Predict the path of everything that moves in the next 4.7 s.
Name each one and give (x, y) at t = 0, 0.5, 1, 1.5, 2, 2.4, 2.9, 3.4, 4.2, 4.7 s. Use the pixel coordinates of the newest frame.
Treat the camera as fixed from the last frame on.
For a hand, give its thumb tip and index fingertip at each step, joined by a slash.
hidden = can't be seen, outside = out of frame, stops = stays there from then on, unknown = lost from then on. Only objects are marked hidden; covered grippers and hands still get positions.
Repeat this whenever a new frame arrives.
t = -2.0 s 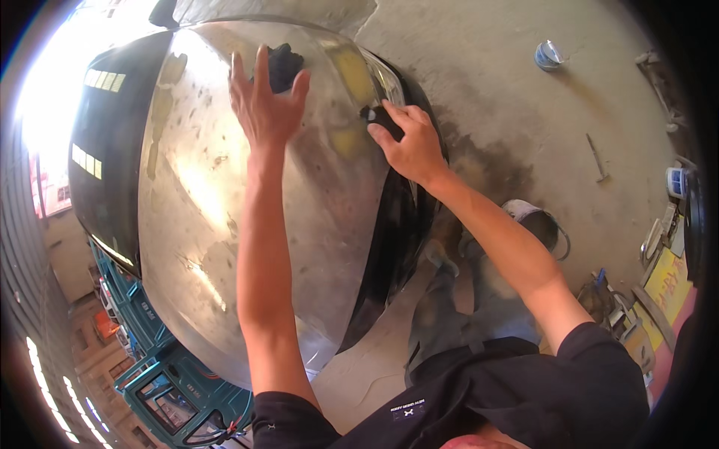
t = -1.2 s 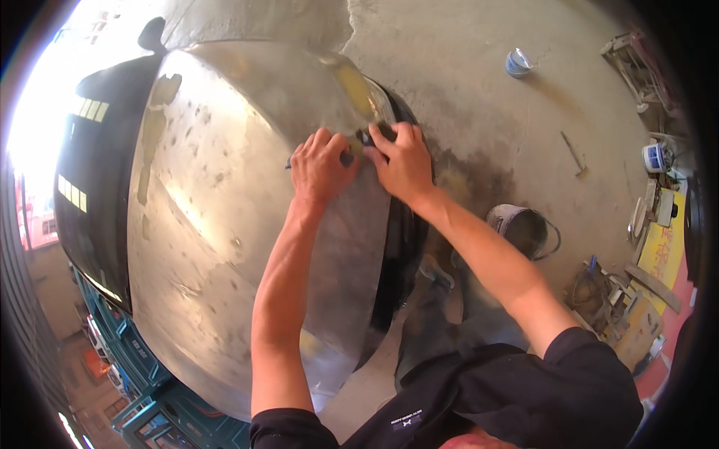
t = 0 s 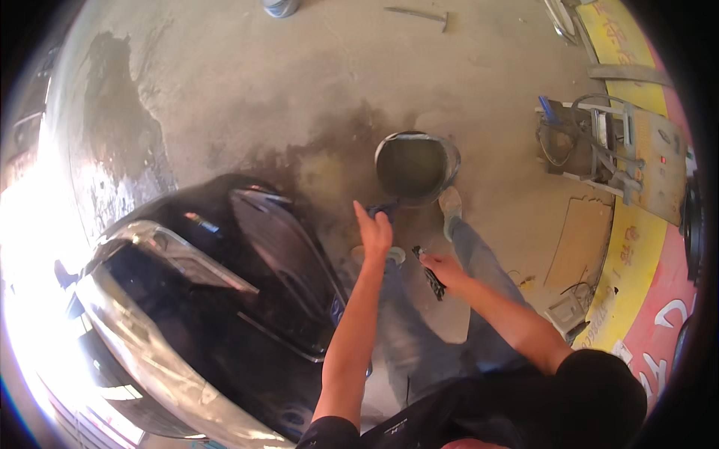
dark blue rag: (380, 211) (393, 176) (398, 171) (381, 201) (408, 212) (153, 422) (137, 318) (143, 334) stops
black sanding block: (430, 275) (427, 255) (429, 255) (429, 255) (453, 267) (400, 285) (299, 294) (163, 294) (151, 283) (175, 307)
left hand: (378, 209)/(358, 199) (401, 179)/(388, 175) (408, 169)/(386, 160) (408, 187)/(401, 182) (410, 236)/(404, 232) (159, 433)/(152, 430) (141, 301)/(123, 312) (155, 334)/(133, 326) stops
right hand: (419, 255)/(416, 260) (416, 242)/(412, 250) (418, 242)/(412, 248) (419, 243)/(415, 250) (435, 249)/(433, 253) (380, 269)/(388, 281) (279, 275)/(287, 289) (159, 305)/(152, 280) (143, 285)/(135, 265) (165, 306)/(158, 287)

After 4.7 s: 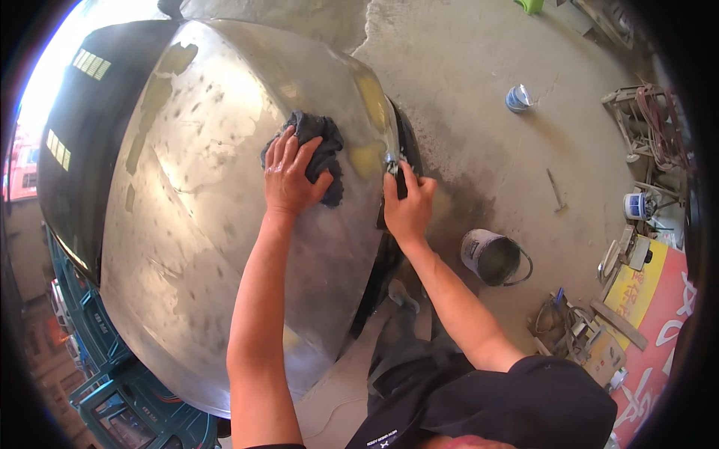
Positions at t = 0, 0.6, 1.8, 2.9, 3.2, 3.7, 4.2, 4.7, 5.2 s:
dark blue rag: (310, 153) (309, 151) (308, 146) (309, 143) (311, 142) (307, 149) (312, 140) (306, 146) (318, 140)
black sanding block: (397, 186) (396, 182) (373, 129) (371, 147) (365, 147) (378, 168) (358, 128) (376, 166) (364, 124)
right hand: (384, 173)/(401, 157) (385, 174)/(405, 160) (357, 132)/(363, 110) (355, 139)/(366, 121) (353, 139)/(362, 120) (364, 160)/(372, 144) (350, 127)/(359, 109) (360, 156)/(370, 136) (351, 125)/(362, 108)

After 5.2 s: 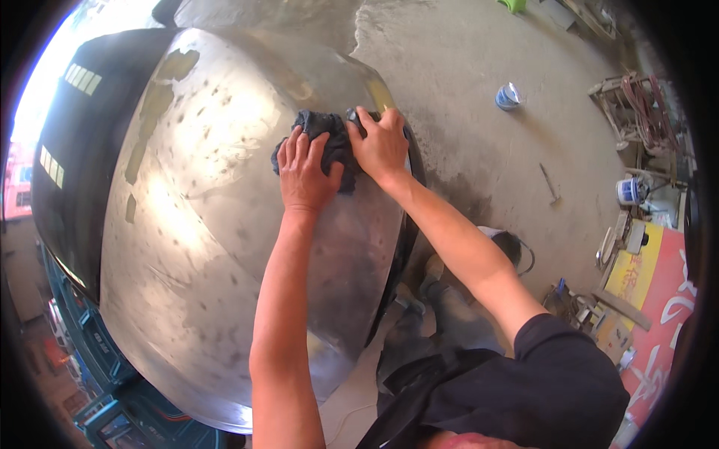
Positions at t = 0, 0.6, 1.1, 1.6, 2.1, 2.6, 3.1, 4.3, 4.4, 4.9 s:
dark blue rag: (321, 146) (316, 152) (309, 145) (308, 122) (306, 125) (308, 123) hidden (308, 120) stops
black sanding block: (364, 128) (367, 133) (361, 137) (351, 90) (350, 97) (345, 80) (353, 112) (348, 85) (361, 120) (345, 70)
left hand: (332, 162)/(326, 133) (324, 170)/(316, 133) (316, 158)/(312, 132) (311, 134)/(309, 111) stops
right hand: (352, 130)/(362, 112) (355, 141)/(358, 117) (352, 146)/(351, 124) (342, 98)/(344, 84) (341, 110)/(341, 91) (337, 91)/(338, 75) (343, 112)/(341, 94) (343, 96)/(343, 81) (353, 135)/(350, 116) (341, 80)/(339, 64)

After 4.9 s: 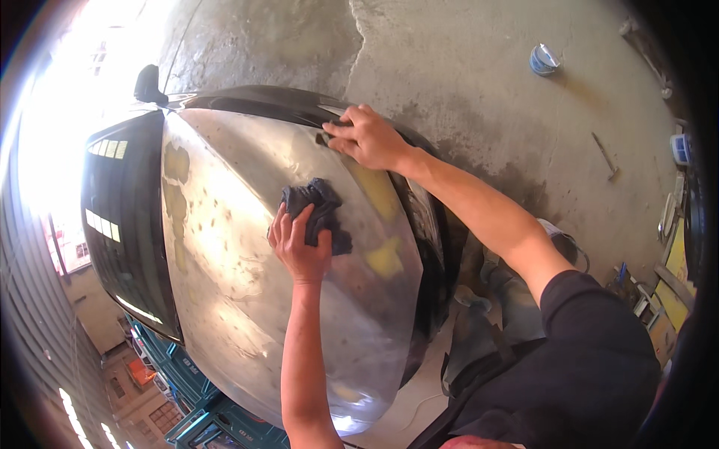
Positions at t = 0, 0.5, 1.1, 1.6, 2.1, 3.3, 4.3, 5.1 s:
dark blue rag: (313, 214) (310, 221) (309, 222) (309, 218) (311, 221) (313, 219) (296, 214) (291, 228)
black sanding block: (335, 135) (369, 188) (358, 154) (347, 149) (378, 183) (388, 203) (386, 178) (465, 251)
left hand: (320, 230)/(310, 206) (315, 237)/(306, 213) (314, 242)/(305, 217) (312, 237)/(301, 214) (312, 237)/(310, 223) (312, 231)/(309, 216) (305, 214)/(282, 198) (425, 247)/(385, 223)
right hand: (334, 150)/(326, 128) (368, 204)/(356, 184) (355, 171)/(344, 152) (344, 165)/(335, 143) (375, 202)/(366, 180) (378, 220)/(378, 195) (374, 180)/(377, 155) (462, 228)/(446, 230)

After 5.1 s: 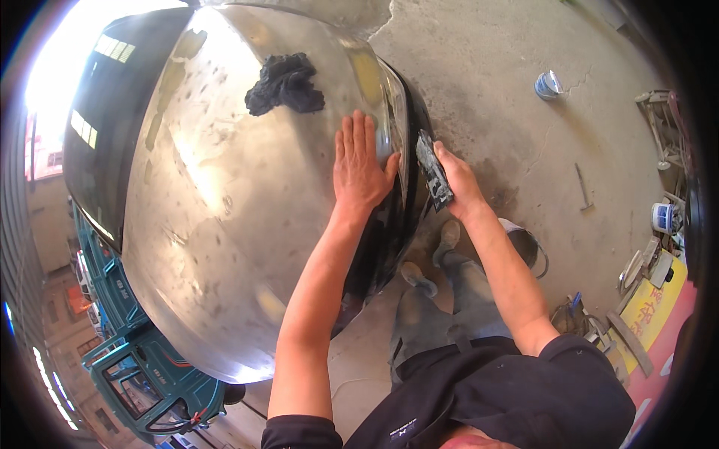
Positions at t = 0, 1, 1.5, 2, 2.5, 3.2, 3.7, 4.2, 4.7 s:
dark blue rag: (285, 84) (285, 84) (285, 84) (285, 84) (285, 84) (299, 132) (299, 143) (293, 147) (299, 142)
black sanding block: (434, 171) (450, 192) (420, 141) (370, 132) (378, 98) (371, 113) (372, 104) (361, 142) (374, 103)
left hand: (396, 154)/(366, 116) (373, 126)/(335, 99) (393, 180)/(360, 146) (367, 218)/(357, 184) (359, 209)/(347, 172) (328, 134)/(326, 124) (328, 143)/(329, 132) (321, 147)/(322, 136) (328, 143)/(328, 131)
right hand: (436, 143)/(419, 147) (453, 161)/(438, 175) (415, 116)/(405, 120) (355, 142)/(361, 117) (366, 103)/(368, 82) (357, 120)/(362, 98) (359, 109)/(365, 87) (352, 153)/(352, 129) (365, 115)/(367, 93)

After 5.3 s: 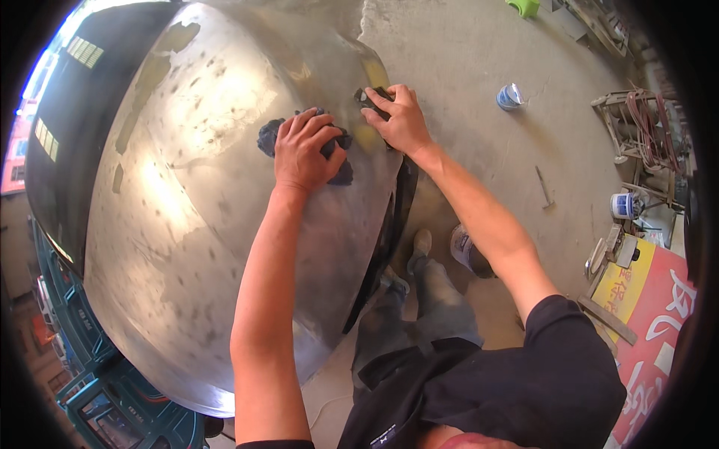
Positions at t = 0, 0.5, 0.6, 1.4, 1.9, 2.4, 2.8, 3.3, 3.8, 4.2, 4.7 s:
black sanding block: (375, 106) (369, 151) (374, 110) (375, 135) (366, 113) (375, 134) (379, 139) (359, 109) (381, 142) (376, 119) (368, 129)
right hand: (366, 114)/(367, 92) (361, 162)/(359, 139) (365, 118)/(368, 95) (363, 140)/(368, 121) (354, 118)/(360, 97) (362, 137)/(367, 116) (363, 140)/(369, 119) (349, 117)/(354, 95) (365, 143)/(372, 122) (363, 128)/(371, 106) (359, 140)/(359, 119)

